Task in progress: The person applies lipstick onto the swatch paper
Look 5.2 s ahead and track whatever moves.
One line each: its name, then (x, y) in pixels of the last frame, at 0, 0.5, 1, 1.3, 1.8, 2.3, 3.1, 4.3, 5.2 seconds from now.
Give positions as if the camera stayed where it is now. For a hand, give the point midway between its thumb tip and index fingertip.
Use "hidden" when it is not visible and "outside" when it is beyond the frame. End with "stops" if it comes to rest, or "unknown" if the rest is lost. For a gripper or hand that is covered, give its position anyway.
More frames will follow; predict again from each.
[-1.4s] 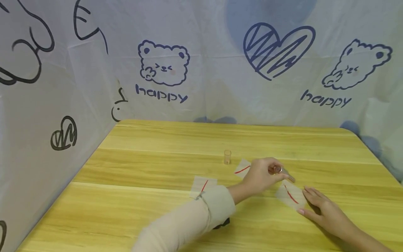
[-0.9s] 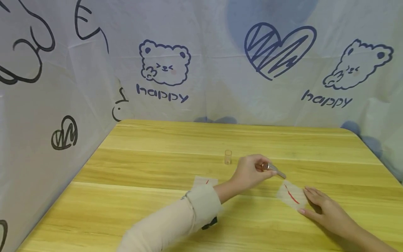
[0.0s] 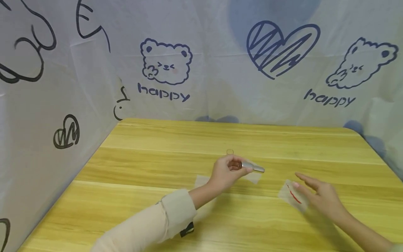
red lipstick in metallic tube: (247, 166) (238, 171) (234, 175) (233, 177) (232, 177) (236, 180) (236, 182) (240, 183) (240, 185)
left hand: (245, 164) (236, 169) (232, 172) (231, 173) (230, 174) (232, 181) (235, 183) (237, 188) (236, 190)
right hand: (288, 176) (264, 182) (244, 186) (238, 183) (235, 178) (238, 175) (232, 176) stops

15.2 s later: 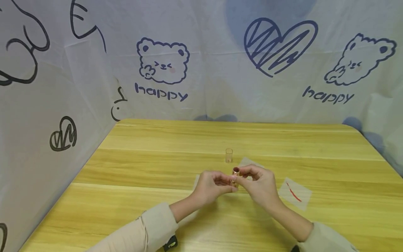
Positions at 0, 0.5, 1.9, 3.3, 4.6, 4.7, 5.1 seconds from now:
red lipstick in metallic tube: (235, 178) (234, 179) (222, 173) stops
clear lipstick cap: (229, 155) (229, 155) (229, 155) (229, 155) (236, 152) (236, 152) (237, 156)
left hand: (232, 183) (231, 184) (221, 177) stops
right hand: (230, 173) (229, 173) (228, 145) (226, 157) (234, 155) (235, 155) (236, 159)

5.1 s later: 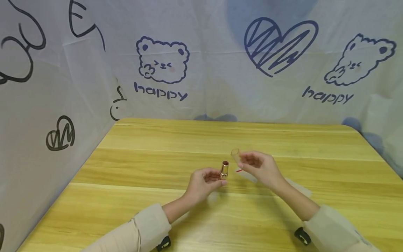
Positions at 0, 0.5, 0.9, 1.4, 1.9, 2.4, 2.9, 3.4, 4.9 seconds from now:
clear lipstick cap: (237, 156) (238, 161) (238, 165) (235, 160) (231, 166) (231, 168) (232, 169) (230, 168) hidden
right hand: (236, 159) (237, 160) (239, 158) (234, 154) (228, 156) stops

